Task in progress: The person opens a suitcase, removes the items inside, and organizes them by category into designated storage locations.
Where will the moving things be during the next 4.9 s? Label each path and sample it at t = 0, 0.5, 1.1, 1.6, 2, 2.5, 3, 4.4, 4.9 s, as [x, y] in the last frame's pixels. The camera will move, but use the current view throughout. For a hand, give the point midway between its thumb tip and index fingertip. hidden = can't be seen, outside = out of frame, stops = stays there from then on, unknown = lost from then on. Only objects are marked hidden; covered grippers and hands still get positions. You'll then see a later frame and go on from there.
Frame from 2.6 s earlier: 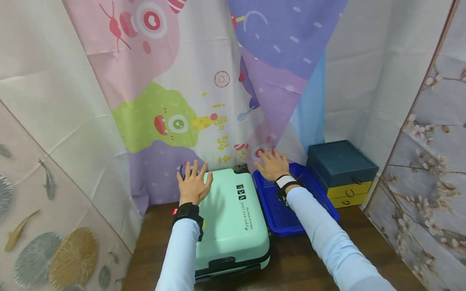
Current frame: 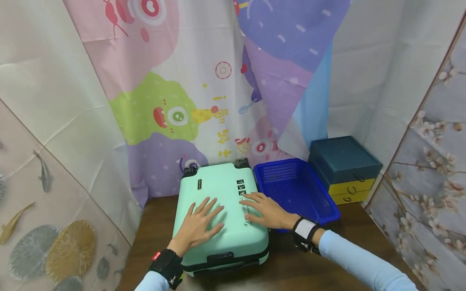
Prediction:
left hand: [222, 212] [223, 225] stops
right hand: [240, 206] [240, 224] [250, 223] [270, 229] [269, 229] [270, 232] [276, 242] [255, 261] [234, 268]

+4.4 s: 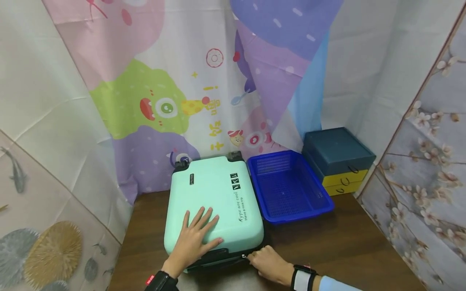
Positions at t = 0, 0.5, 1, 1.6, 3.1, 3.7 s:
right hand: [250, 256] [229, 264] [227, 269] [224, 265] [218, 226] unknown

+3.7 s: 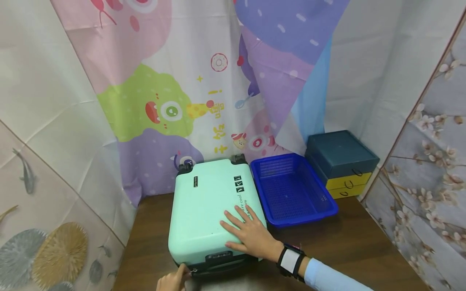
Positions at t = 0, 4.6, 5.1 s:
mint green hard-shell suitcase: [216, 214] [200, 225] [200, 225]
left hand: [189, 268] [211, 287] unknown

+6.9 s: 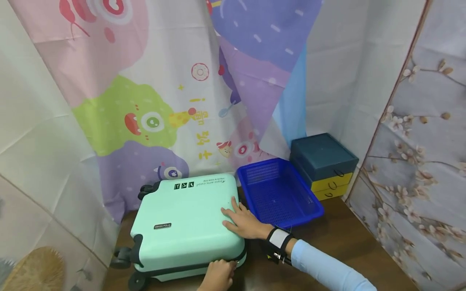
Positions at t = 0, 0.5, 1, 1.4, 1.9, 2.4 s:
left hand: [229, 267] [220, 269] [205, 271] [194, 274] [179, 276] [186, 277]

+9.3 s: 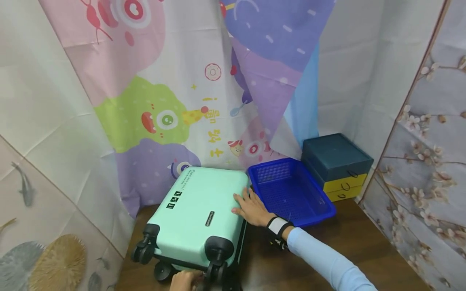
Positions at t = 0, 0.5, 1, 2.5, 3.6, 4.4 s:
mint green hard-shell suitcase: [198, 221] [199, 219] [202, 217] [211, 213] stops
left hand: [200, 275] [210, 271] [206, 269] [213, 263] [208, 267] [194, 268]

